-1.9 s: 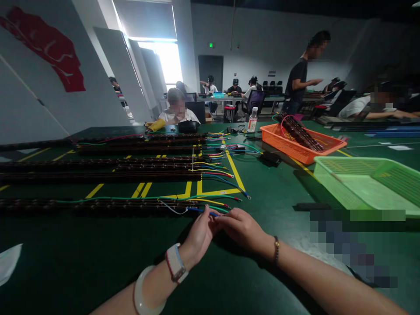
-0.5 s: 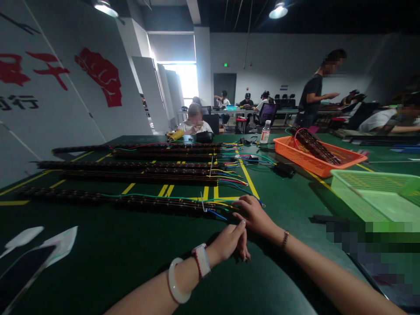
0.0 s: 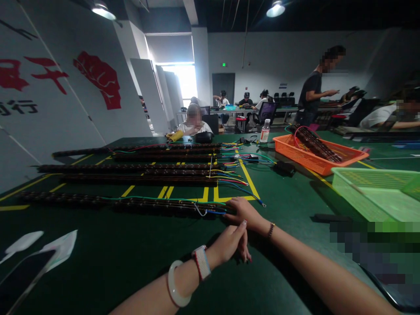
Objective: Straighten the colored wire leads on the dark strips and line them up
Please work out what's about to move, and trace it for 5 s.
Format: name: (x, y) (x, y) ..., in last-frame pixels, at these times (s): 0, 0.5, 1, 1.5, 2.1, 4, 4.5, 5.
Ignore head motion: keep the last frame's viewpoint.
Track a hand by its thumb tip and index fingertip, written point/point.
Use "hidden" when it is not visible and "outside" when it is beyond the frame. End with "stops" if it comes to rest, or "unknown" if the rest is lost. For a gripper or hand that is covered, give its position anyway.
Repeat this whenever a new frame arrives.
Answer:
dark strip bundle with green wire and white tie: (126, 205) (126, 204) (132, 195) (133, 193) (143, 186) hidden (140, 181) (140, 181)
dark strip bundle with red, yellow and blue leads: (129, 168) (129, 168) (129, 168) (129, 168) (129, 168) (136, 155) (126, 164) (130, 164)
left hand: (245, 220)/(246, 248) (245, 220)/(246, 247) (236, 212)/(242, 228) (142, 183)/(137, 184) (155, 185)/(142, 184) unknown
right hand: (225, 217)/(227, 210) (225, 215)/(231, 215) (225, 192)/(226, 186) (225, 193)/(227, 191) (228, 182)/(228, 177) (205, 137)/(218, 135) (199, 158)/(213, 151) (198, 167)/(212, 165)

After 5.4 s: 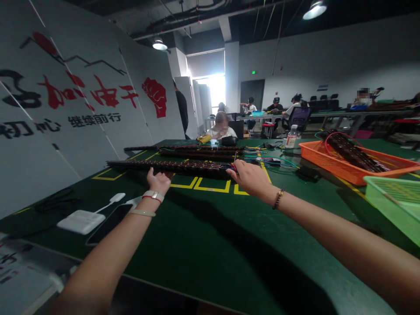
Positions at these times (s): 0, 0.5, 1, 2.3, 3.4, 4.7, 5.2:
dark strip bundle with red, yellow and blue leads: (167, 166) (162, 185) (163, 186) (166, 185) stops
left hand: (153, 167)/(162, 165) (156, 191)/(162, 188) (243, 227)/(253, 237) (250, 212)/(255, 214) (250, 208)/(260, 214) (250, 208)/(267, 218) (250, 208)/(266, 222)
right hand: (228, 171)/(236, 170) (237, 209)/(242, 206) (250, 212)/(252, 215) (253, 218)/(255, 221) (262, 219)/(262, 220) (257, 205)/(263, 211) (260, 214)/(271, 222)

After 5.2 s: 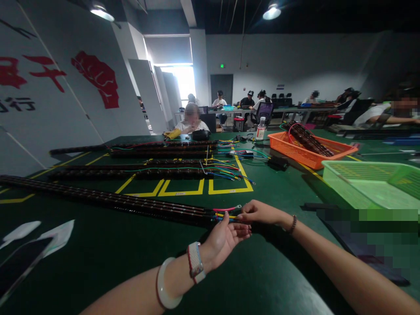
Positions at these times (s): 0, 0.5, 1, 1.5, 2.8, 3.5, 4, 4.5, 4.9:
dark strip bundle with red, yellow and blue leads: (110, 199) (110, 200) (112, 199) (114, 198) (118, 196) (118, 193) (120, 193) stops
left hand: (227, 211)/(246, 225) (227, 213)/(240, 224) (229, 213)/(241, 226) (238, 219)/(247, 230) (227, 210)/(238, 216) (226, 209)/(238, 215) (225, 209)/(240, 217) (224, 208)/(246, 217) (226, 210)/(246, 221)
right hand: (238, 218)/(250, 224) (236, 204)/(240, 208) (242, 219)/(251, 231) (238, 220)/(251, 225) (231, 218)/(231, 219) (235, 222)/(230, 216) (239, 218)/(244, 220) (235, 212)/(244, 219) (232, 198)/(236, 207)

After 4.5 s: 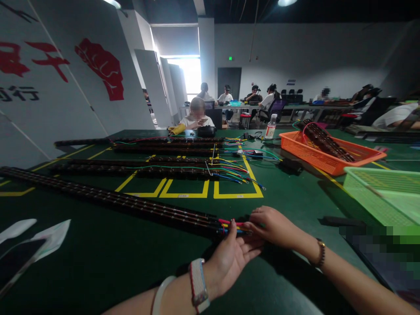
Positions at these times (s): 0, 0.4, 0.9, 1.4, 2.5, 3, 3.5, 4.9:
dark strip bundle with red, yellow and blue leads: (113, 199) (116, 197) (116, 197) (113, 199) (115, 197) (112, 198) (111, 199) (113, 190)
left hand: (233, 219)/(258, 232) (235, 221)/(259, 237) (235, 221)/(255, 233) (235, 223)/(253, 236) (245, 227)/(259, 242) (250, 234)/(259, 245) (238, 219)/(258, 229) (238, 216)/(261, 231)
right hand: (245, 224)/(255, 232) (241, 207)/(246, 216) (249, 238)/(262, 245) (244, 218)/(250, 227) (248, 225)/(262, 231) (243, 226)/(240, 206) (239, 222)/(242, 225) unknown

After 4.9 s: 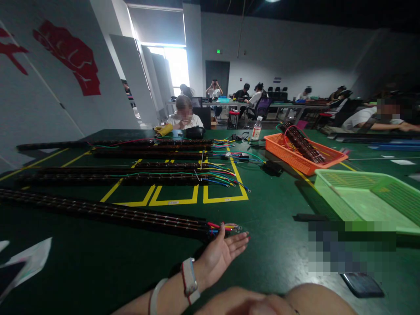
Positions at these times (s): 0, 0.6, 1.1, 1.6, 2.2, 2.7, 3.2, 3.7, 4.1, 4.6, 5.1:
dark strip bundle with red, yellow and blue leads: (102, 211) (108, 205) (106, 203) (105, 202) (104, 203) (104, 203) (106, 202) stops
left hand: (225, 223)/(245, 234) (224, 220)/(243, 230) (226, 224)/(242, 230) (224, 219)/(236, 224) (222, 220)/(241, 231) (222, 218)/(237, 227) (222, 219)/(238, 230) (223, 220)/(237, 233) (223, 220)/(236, 229) (224, 222)/(235, 230) (232, 231)/(239, 239)

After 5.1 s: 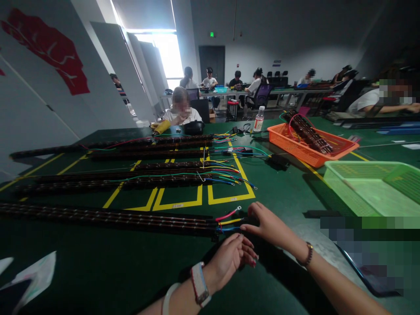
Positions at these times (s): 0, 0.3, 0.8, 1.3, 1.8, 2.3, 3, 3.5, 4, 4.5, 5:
left hand: (242, 235)/(250, 243) (244, 237)/(251, 244) (230, 223)/(249, 229) (232, 224)/(239, 225) (228, 222)/(247, 230) (228, 221)/(245, 231) (230, 222)/(246, 230) (230, 221)/(243, 227) (230, 222)/(244, 226) (231, 223)/(245, 235) (231, 224)/(244, 236)
right hand: (243, 227)/(248, 218) (232, 232)/(228, 213) (231, 229)/(235, 230) (234, 236)/(228, 229) (245, 232)/(241, 226) (244, 233)/(243, 233) (234, 207)/(241, 214) (226, 197)/(232, 203) (241, 229)/(252, 234) (237, 214)/(243, 219) (240, 218)/(253, 229)

